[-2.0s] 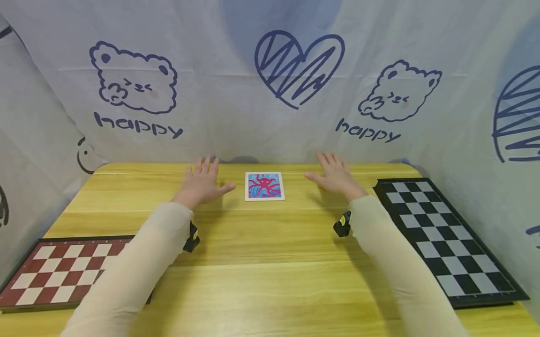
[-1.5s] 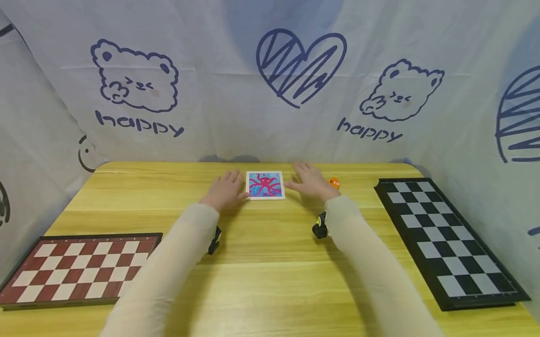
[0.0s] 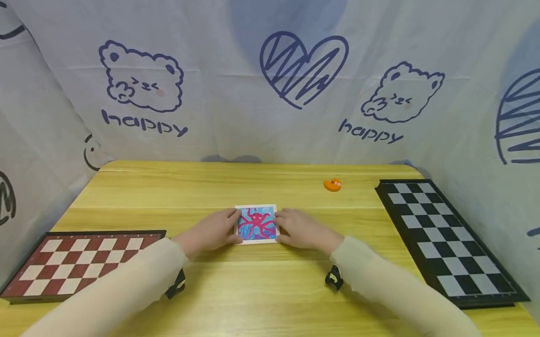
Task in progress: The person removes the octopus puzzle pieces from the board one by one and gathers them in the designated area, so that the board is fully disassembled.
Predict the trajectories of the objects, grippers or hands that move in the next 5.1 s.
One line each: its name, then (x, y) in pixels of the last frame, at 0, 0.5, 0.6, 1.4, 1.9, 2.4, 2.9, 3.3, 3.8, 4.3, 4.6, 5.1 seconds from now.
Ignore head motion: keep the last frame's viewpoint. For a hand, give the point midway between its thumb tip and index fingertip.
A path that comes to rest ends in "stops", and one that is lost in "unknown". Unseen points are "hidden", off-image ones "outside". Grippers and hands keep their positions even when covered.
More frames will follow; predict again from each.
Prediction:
white square puzzle board: (256, 225) (251, 242) stops
blue and pink corner puzzle piece: (245, 213) (239, 228) (239, 228) (238, 229) (238, 229) (238, 230) (238, 228) (240, 224) (285, 209) (293, 209) stops
blue edge puzzle piece with pink arc: (256, 213) (252, 227) (252, 227) hidden hidden hidden hidden (252, 228) stops
blue corner puzzle piece with pink stripe: (268, 213) (265, 228) (265, 228) hidden hidden hidden hidden hidden (265, 227) stops
blue edge puzzle piece with pink tentacle: (245, 224) (239, 241) stops
pink octopus body puzzle piece: (256, 223) (252, 240) (252, 240) hidden hidden hidden (252, 240) stops
blue and pink striped edge puzzle piece: (269, 223) (266, 240) (266, 240) hidden hidden hidden (266, 240) stops
left hand: (241, 223) (237, 233) (237, 233) unknown
right hand: (273, 227) (269, 243) (269, 243) (246, 230) (238, 230) (238, 229) (239, 222) (244, 217) (284, 202) (291, 203) stops

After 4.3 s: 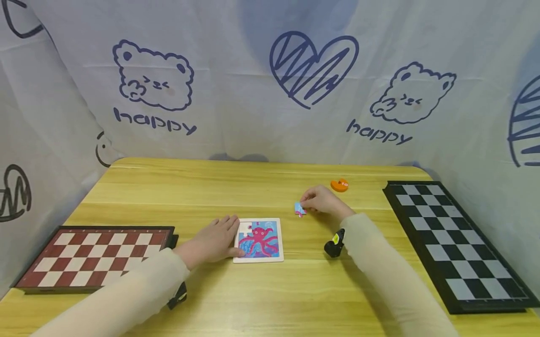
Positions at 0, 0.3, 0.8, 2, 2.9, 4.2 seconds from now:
blue edge puzzle piece with pink arc: (259, 227) (259, 227) (259, 227) (256, 227) (256, 226) (290, 208)
right hand: (297, 203) (296, 203) (297, 202) (251, 226) (250, 227) (288, 203)

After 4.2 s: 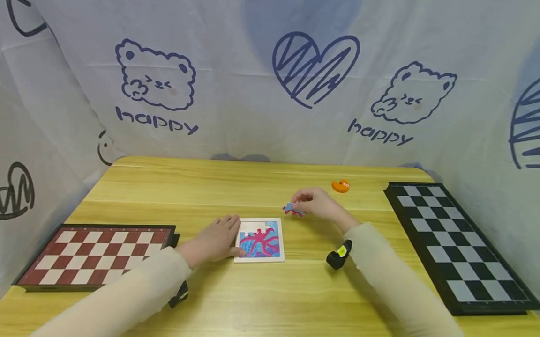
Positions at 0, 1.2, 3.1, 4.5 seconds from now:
blue edge puzzle piece with pink arc: (291, 209) (326, 212) stops
right hand: (289, 203) (320, 206) (265, 231) (276, 216)

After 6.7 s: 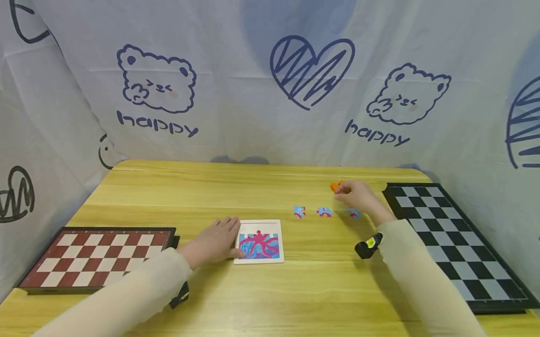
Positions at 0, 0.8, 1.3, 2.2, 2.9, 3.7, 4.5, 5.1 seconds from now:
blue edge puzzle piece with pink tentacle: (246, 241) (246, 241) (246, 241) (247, 241) (252, 236) (301, 229) stops
right hand: (330, 195) (262, 221) (247, 234) (249, 233) (256, 229) (299, 222) stops

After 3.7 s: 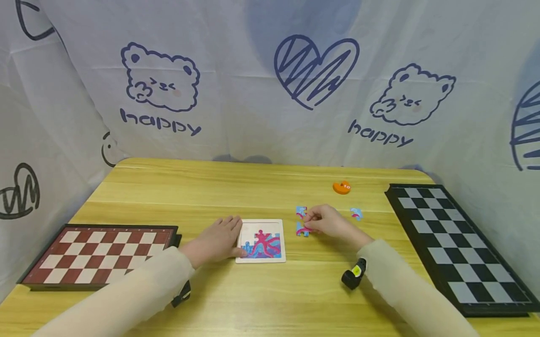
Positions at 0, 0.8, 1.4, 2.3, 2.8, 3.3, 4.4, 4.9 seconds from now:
pink octopus body puzzle piece: (261, 239) (261, 239) (261, 239) (261, 239) (261, 238) (261, 238) (287, 228) (327, 228)
right hand: (301, 222) (303, 225) (301, 222) (262, 232) (260, 235) (260, 233) (287, 218) (325, 219)

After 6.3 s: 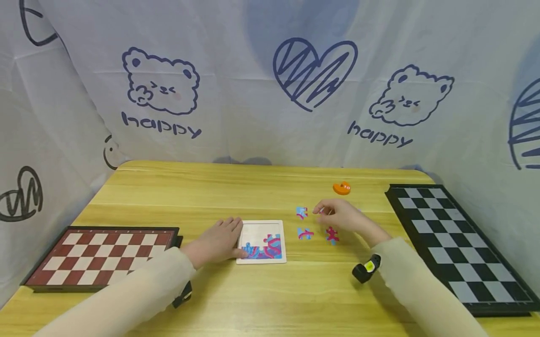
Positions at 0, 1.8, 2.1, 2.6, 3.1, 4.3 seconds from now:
blue and pink striped edge puzzle piece: (274, 241) (274, 240) (274, 240) (279, 236) (319, 226) (363, 236)
right hand: (311, 215) (272, 236) (274, 240) (279, 235) (318, 223) (358, 229)

